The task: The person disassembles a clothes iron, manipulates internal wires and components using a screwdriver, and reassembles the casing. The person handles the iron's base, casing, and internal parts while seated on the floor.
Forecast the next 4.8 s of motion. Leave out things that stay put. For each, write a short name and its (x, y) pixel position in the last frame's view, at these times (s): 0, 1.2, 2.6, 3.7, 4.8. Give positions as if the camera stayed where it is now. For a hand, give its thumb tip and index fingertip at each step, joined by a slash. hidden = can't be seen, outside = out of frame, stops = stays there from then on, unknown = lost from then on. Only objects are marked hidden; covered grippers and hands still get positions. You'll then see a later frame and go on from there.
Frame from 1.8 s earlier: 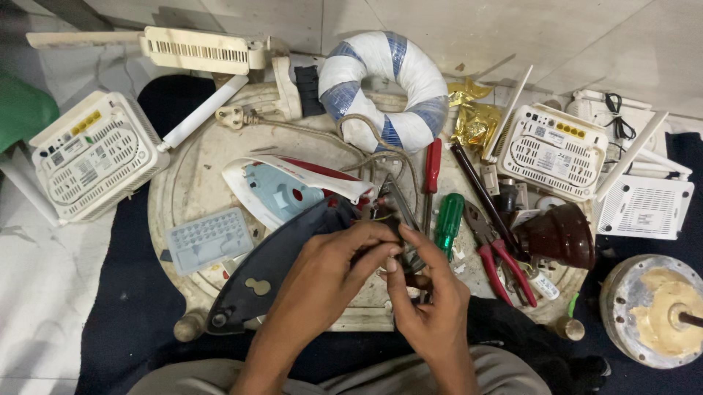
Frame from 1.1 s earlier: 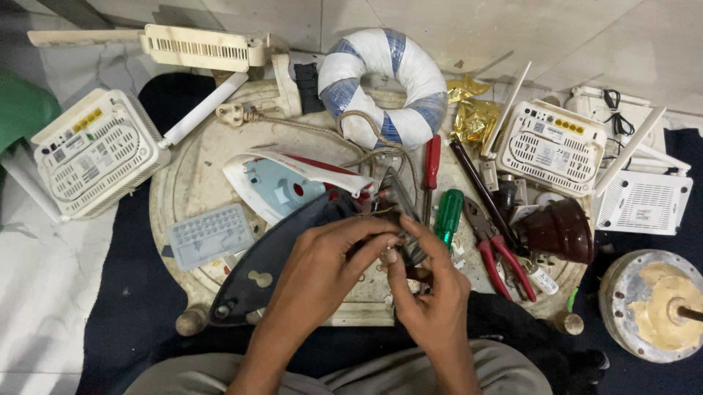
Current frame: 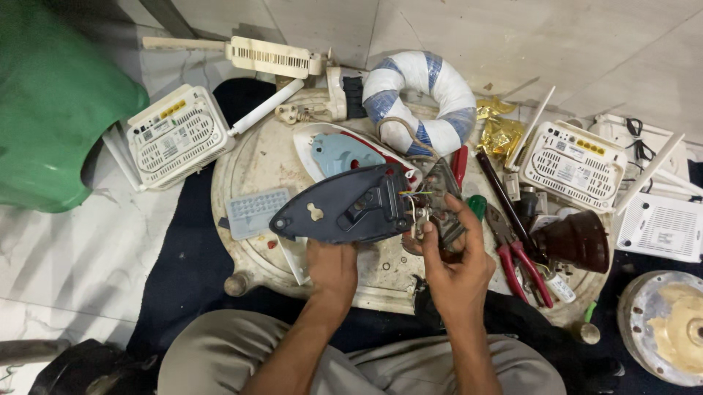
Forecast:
yellow tester screwdriver: hidden (392, 266) (413, 163) (431, 168) (435, 160)
dark blue plastic iron cover: (343, 206) (340, 204) (322, 209) stops
left hand: (350, 242)/(350, 231) (393, 305)/(402, 289) (422, 191)/(427, 156) (428, 197)/(426, 162) (439, 189)/(432, 159)
right hand: (428, 226)/(454, 195) (428, 225)/(451, 193) (419, 228)/(440, 196) (414, 231)/(438, 199) (415, 232)/(439, 196)

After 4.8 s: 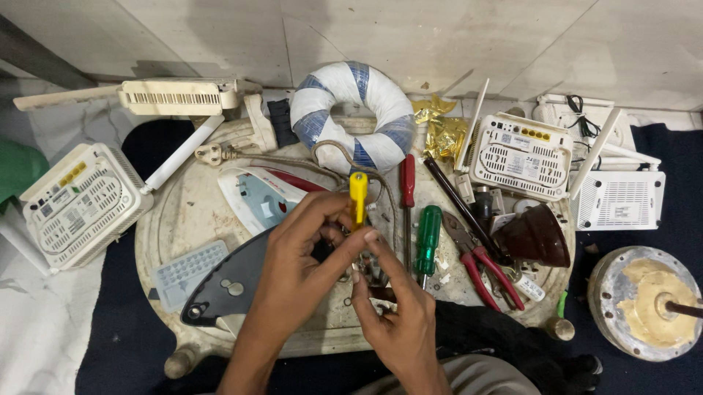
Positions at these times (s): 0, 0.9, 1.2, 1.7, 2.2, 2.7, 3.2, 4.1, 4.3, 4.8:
yellow tester screwdriver: (358, 206) (365, 208) (366, 212) (369, 218) (367, 215) (361, 213) (375, 212) (360, 203) (364, 209) (358, 209)
left hand: (368, 238)/(355, 205) (363, 238)/(355, 180) (372, 241)/(360, 186) (374, 240)/(359, 210) (377, 240)/(360, 205) (373, 240)/(357, 200) (376, 238)/(362, 210) (370, 237)/(362, 211) stops

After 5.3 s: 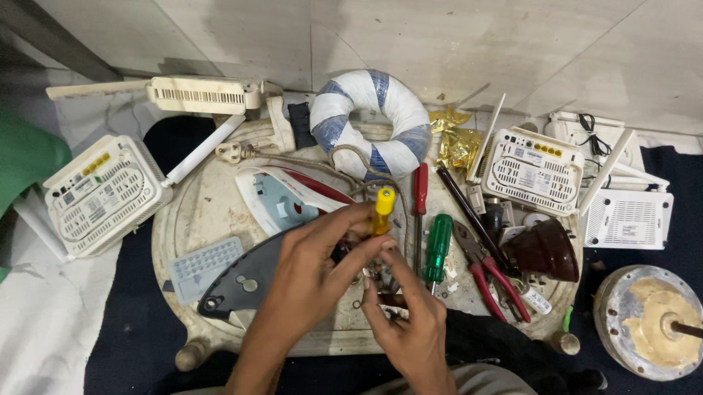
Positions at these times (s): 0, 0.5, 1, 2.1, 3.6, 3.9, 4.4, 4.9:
yellow tester screwdriver: (382, 216) (384, 214) (385, 217) (371, 252) (354, 309) stops
metal iron soleplate with wiring: (383, 276) (380, 275) (383, 278) (396, 265) (385, 243) stops
dark blue plastic iron cover: (264, 274) (264, 274) (264, 274) (264, 274) (273, 260) (271, 257) (272, 254) (277, 251)
left hand: (382, 246)/(375, 207) (395, 242)/(373, 216) (393, 243)/(375, 221) (372, 275)/(360, 251) (353, 246)/(349, 230) (357, 242)/(353, 232) (357, 248)/(348, 234) (362, 242)/(354, 231)
right hand: (368, 287)/(391, 249) (366, 289)/(391, 248) (366, 291)/(394, 252) (379, 274)/(404, 235) (400, 260)/(401, 233) stops

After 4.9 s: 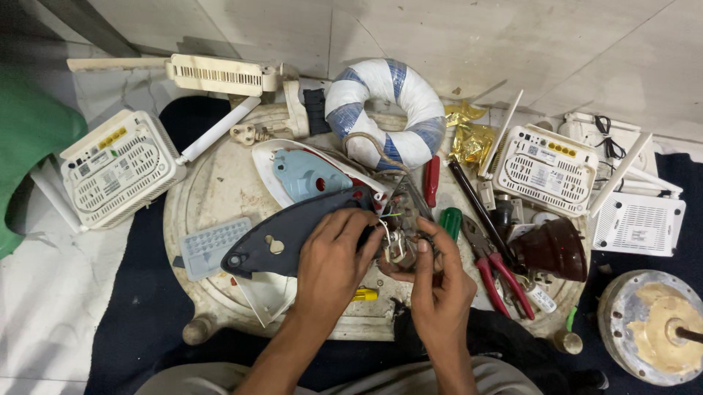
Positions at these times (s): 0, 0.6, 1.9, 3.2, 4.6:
left hand: (378, 231)/(371, 219) (374, 230)/(369, 217) (376, 234)/(371, 219) (372, 228)/(373, 206) (361, 238)/(362, 218)

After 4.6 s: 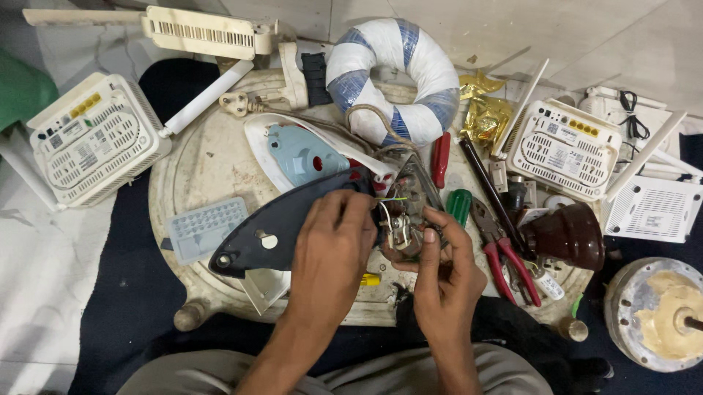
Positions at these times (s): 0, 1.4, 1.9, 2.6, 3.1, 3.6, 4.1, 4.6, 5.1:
metal iron soleplate with wiring: (409, 217) (411, 226) (402, 231) (402, 225) (400, 224) (401, 223) (398, 225) (397, 217) (397, 216)
dark blue plastic iron cover: (288, 228) (295, 267) (294, 266) (290, 266) (290, 263) (288, 261) (285, 260) stops
white, red and light blue iron casing: (309, 154) (302, 186) (299, 183) (298, 180) stops
left hand: (368, 222)/(369, 201) (376, 249)/(381, 226) (370, 245)/(377, 210) (370, 226)/(361, 206) (360, 243)/(361, 217) (360, 241)/(360, 231) (358, 227)/(356, 212) (350, 239)/(358, 213) (349, 238)/(361, 215)
right hand: (428, 235)/(429, 207) (389, 247)/(397, 220) (405, 234)/(399, 212) (383, 229)/(387, 215) (384, 228)/(388, 215) (383, 229)/(385, 216) (377, 232)/(382, 218) stops

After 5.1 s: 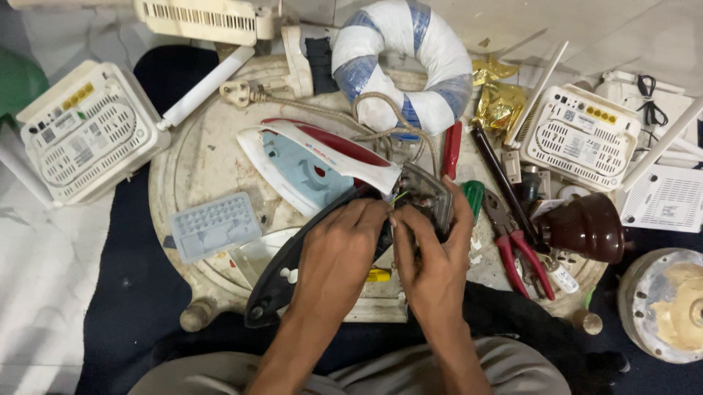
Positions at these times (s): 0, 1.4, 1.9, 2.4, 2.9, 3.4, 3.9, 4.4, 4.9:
metal iron soleplate with wiring: (420, 208) (414, 216) (419, 223) (409, 210) (409, 211) (412, 227) (404, 248) (397, 265) (397, 266)
dark blue plastic iron cover: (299, 255) (301, 253) (300, 238) (273, 221) (274, 219) (273, 206) (273, 208) (278, 216) (284, 238)
white, red and light blue iron casing: (313, 163) (313, 157) (312, 150) (295, 141) (295, 140) (304, 136) (305, 130) (309, 133) (315, 145)
left hand: (370, 232)/(382, 208) (390, 218)/(381, 207) (383, 207)/(376, 193) (368, 192)/(362, 179) (372, 195)/(364, 179) (372, 203)/(367, 187) (378, 209)/(374, 196) (367, 221)/(377, 200) (364, 241)/(375, 213)
right hand: (398, 228)/(403, 210) (418, 214)/(442, 182) (449, 215)/(463, 193) (440, 222)/(452, 202) (439, 222)/(446, 205) (452, 220)/(469, 199) (447, 217)/(458, 194) (433, 218)/(436, 198) (428, 220)/(431, 200)

